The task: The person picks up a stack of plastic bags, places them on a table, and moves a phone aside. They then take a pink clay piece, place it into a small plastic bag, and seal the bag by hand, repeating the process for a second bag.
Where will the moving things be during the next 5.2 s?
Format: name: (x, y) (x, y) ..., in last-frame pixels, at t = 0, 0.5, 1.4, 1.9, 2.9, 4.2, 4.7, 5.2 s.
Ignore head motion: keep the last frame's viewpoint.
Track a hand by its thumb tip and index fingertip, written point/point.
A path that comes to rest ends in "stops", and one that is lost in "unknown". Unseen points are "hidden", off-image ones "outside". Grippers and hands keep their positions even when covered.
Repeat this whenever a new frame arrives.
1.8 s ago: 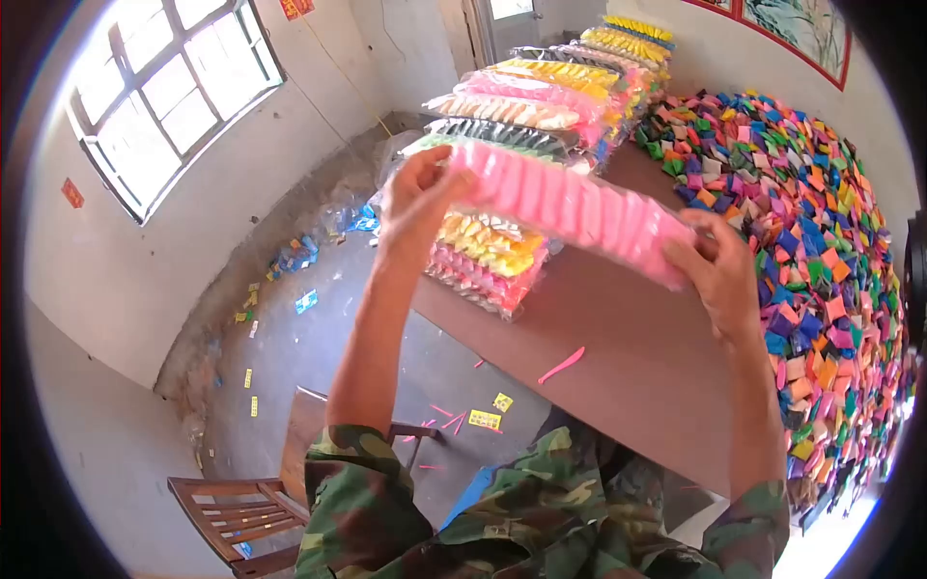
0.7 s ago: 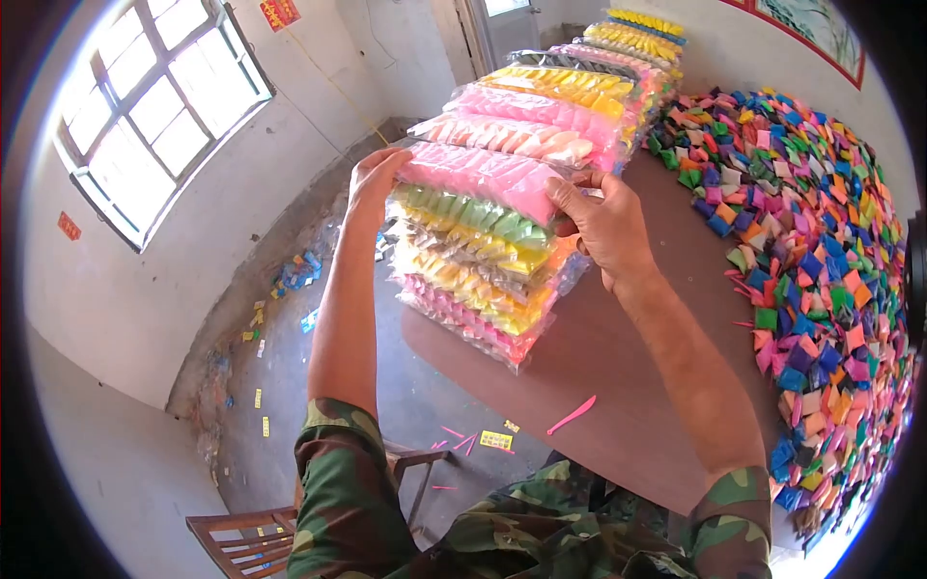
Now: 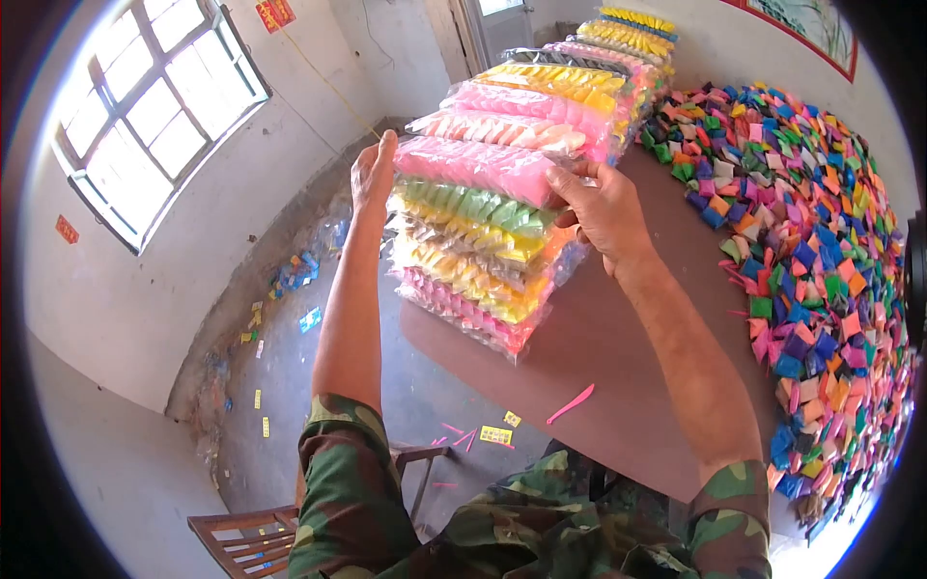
left hand: (392, 136)/(389, 148) (423, 196)/(398, 183) (529, 377)/(523, 380) (576, 409)/(571, 397) (643, 417)/(645, 395) stops
right hand: (549, 172)/(561, 181) (650, 301)/(645, 301) (701, 452)/(711, 439) (703, 450)/(710, 440) (715, 456)/(721, 450) (823, 512)/(830, 527) stops

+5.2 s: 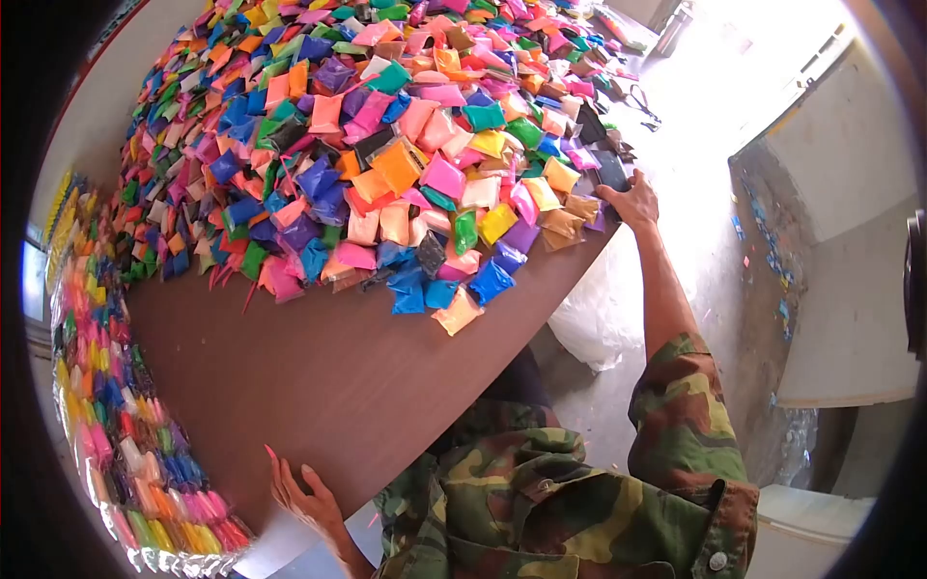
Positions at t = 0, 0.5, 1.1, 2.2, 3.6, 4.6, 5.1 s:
right hand: (599, 189)/(636, 172) (599, 189)/(637, 173) (597, 190)/(637, 173) (599, 189)/(638, 174) (389, 388)/(387, 384) stops

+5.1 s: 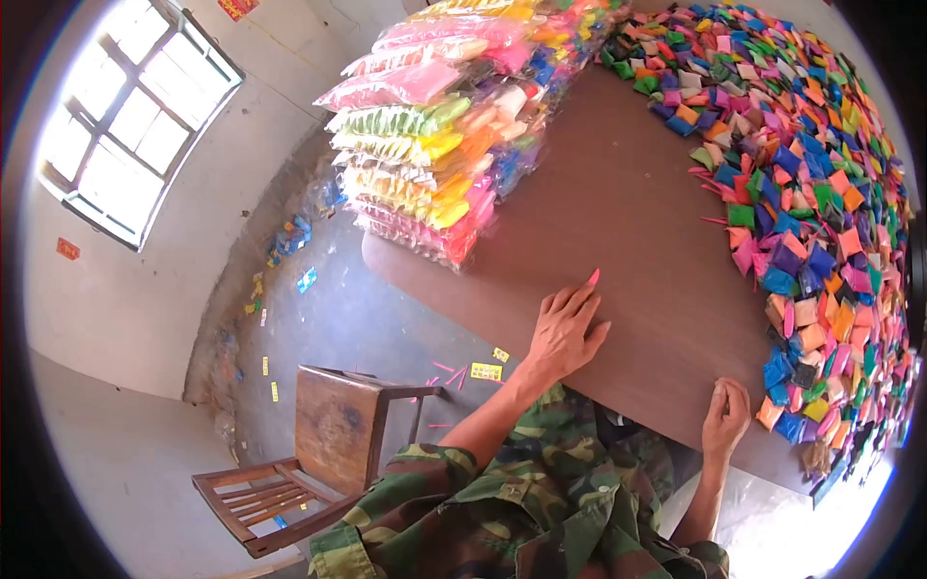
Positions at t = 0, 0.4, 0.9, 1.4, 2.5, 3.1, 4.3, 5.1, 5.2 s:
small pink clay packet: (789, 317) (789, 317) (789, 317) (789, 317) (789, 317) (789, 317) (788, 322) (727, 331) (716, 347)
right hand: (722, 388)/(722, 384) (721, 390)/(721, 386) (720, 391)/(722, 387) (720, 391)/(720, 386) (720, 390)/(721, 386) (720, 391)/(722, 386) (722, 391)/(727, 390) (735, 390)/(741, 384) (736, 390)/(742, 383)

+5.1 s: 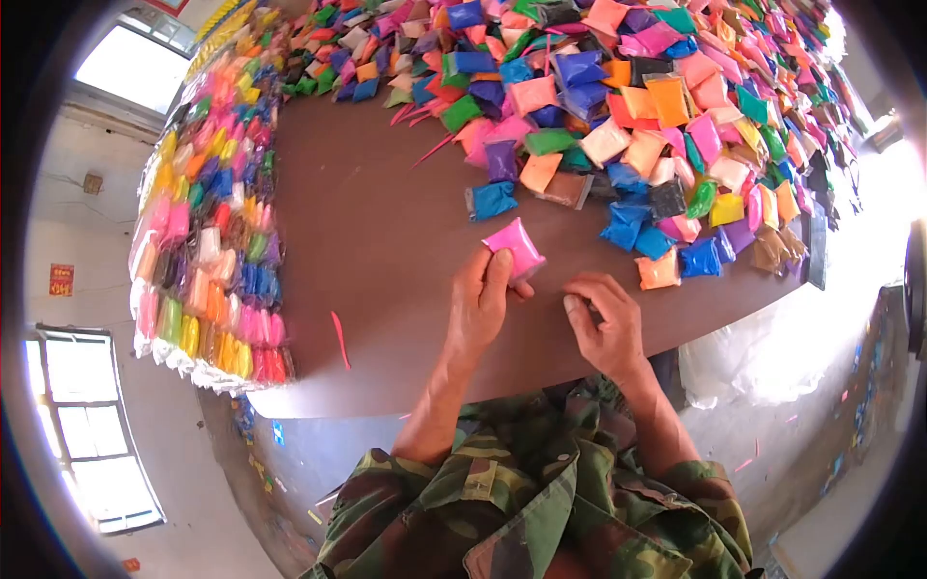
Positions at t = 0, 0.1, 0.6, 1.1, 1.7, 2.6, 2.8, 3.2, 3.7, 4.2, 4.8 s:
small pink clay packet: (513, 249) (518, 272) (514, 330) (509, 321) (500, 326) (502, 321) (501, 321) (504, 317) (511, 322) (515, 306) (518, 316)
left hand: (507, 253)/(516, 260) (512, 277)/(516, 290) (512, 345)/(513, 331) (486, 328)/(485, 319) (493, 322)/(493, 314) (492, 319)/(489, 323) (491, 327)/(485, 326) (494, 324)/(491, 319) (500, 331)/(501, 323) (512, 323)/(512, 315) (496, 313)/(510, 322)
right hand: (572, 299)/(572, 288) (571, 299)/(571, 287) (526, 324)/(523, 310) (507, 336)/(510, 314) (510, 333)/(508, 317) (502, 339)/(507, 320) (505, 339)/(505, 319) (511, 336)/(513, 317) (518, 340)/(514, 320) (527, 320)/(522, 307) (526, 308)/(517, 312)

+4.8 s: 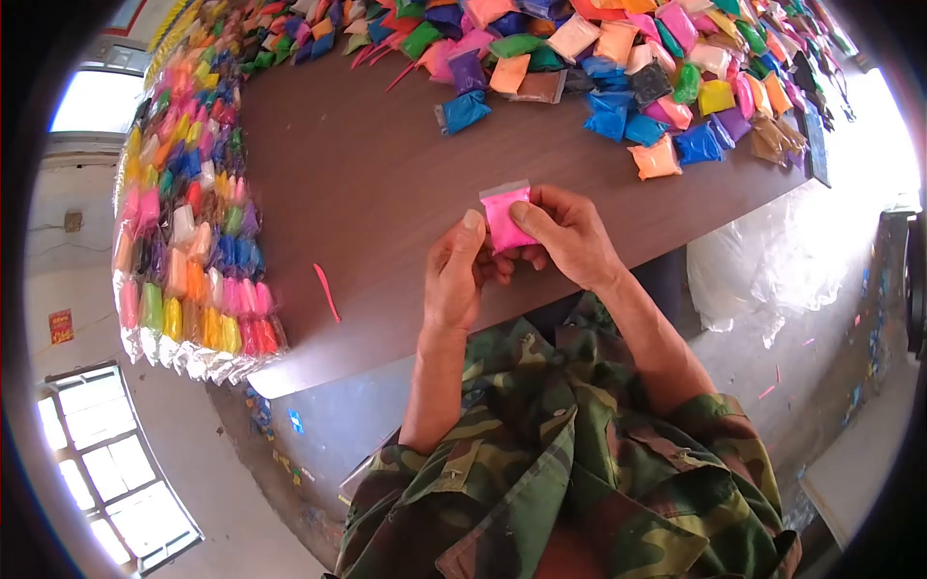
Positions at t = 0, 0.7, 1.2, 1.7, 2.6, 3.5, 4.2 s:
left hand: (482, 216)/(500, 228) (495, 226)/(498, 232) (493, 230)/(500, 235) (499, 235)/(501, 229) (508, 239)/(508, 232) (479, 234)/(478, 237) (493, 251)/(490, 244)
right hand: (515, 205)/(506, 215) (510, 237)/(509, 233) (512, 230)/(516, 232) (515, 226)/(520, 231) (518, 223)/(515, 220) (500, 235)/(494, 228) (507, 242)/(508, 240)

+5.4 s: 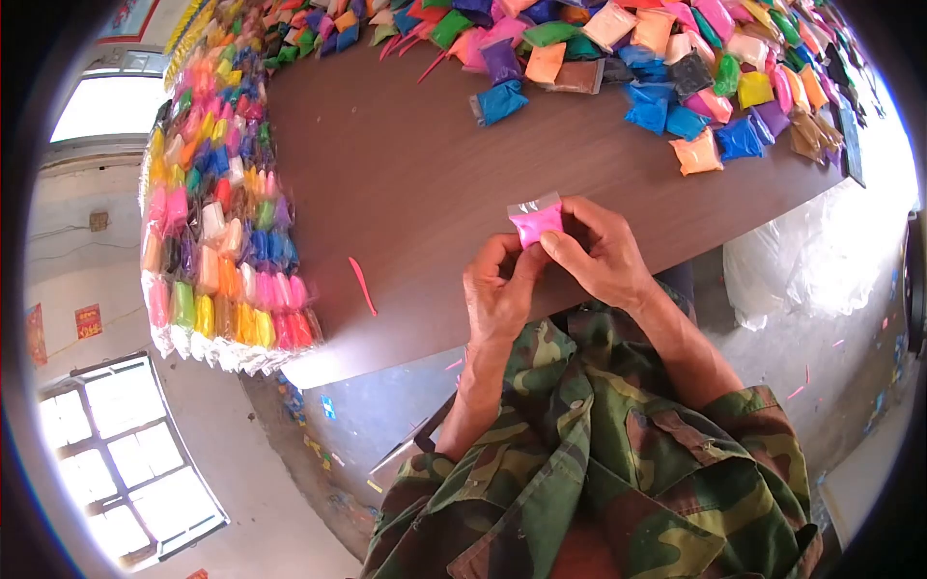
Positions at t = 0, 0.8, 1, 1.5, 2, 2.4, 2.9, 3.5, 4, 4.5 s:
right hand: (544, 236)/(540, 222) (550, 228)/(547, 219) (551, 231)/(547, 222) (555, 224)/(549, 221) (554, 218)/(549, 214) (557, 221)/(548, 207) (568, 214)/(561, 201) (550, 229)/(545, 209) (550, 232)/(544, 218) (557, 221)/(555, 222)

